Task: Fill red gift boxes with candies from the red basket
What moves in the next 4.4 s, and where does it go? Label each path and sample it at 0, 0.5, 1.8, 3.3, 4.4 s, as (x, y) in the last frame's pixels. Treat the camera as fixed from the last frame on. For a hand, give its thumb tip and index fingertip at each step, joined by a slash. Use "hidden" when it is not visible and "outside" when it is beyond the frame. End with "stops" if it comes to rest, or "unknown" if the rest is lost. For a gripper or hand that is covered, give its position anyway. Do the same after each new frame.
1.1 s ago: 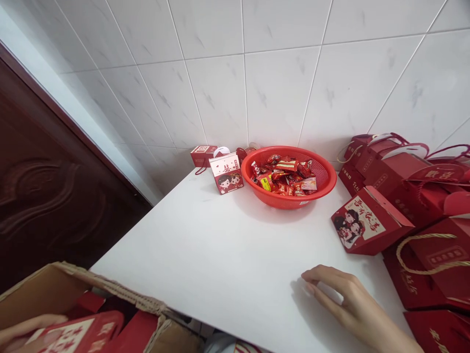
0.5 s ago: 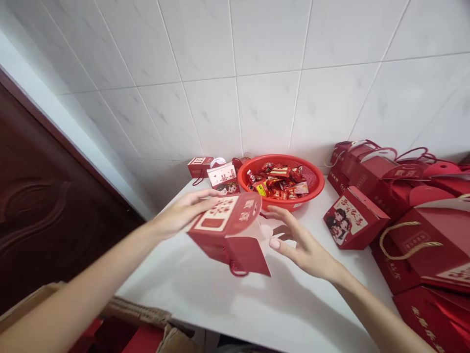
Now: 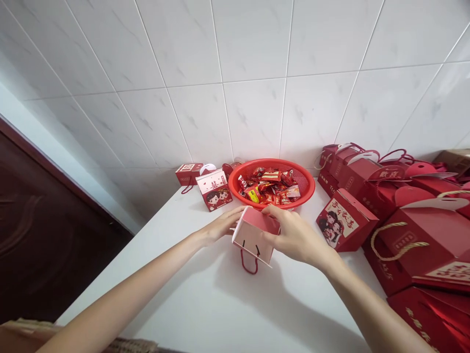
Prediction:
red gift box with cord handles and white interior: (254, 238) (253, 252) (261, 248) (268, 244) (268, 244)
left hand: (250, 211)/(256, 211) (253, 232)/(255, 241) (249, 265)/(260, 235) (281, 209)/(289, 206) (275, 180)/(278, 172)
right hand: (266, 232)/(262, 221) (268, 222)/(277, 226) (275, 259)/(278, 243) (281, 174)/(282, 174) (279, 177)/(276, 176)

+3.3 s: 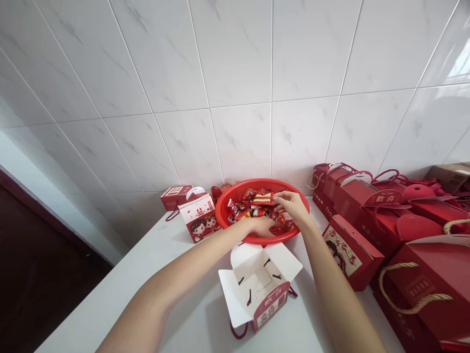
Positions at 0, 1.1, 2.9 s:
handful of red-wrapped candies: hidden (266, 210) (285, 199)
left hand: (275, 239)/(284, 235) (266, 207)/(270, 197) (276, 221)/(277, 205)
right hand: (273, 199)/(274, 200) (270, 203)/(268, 201) (282, 185)/(285, 191)

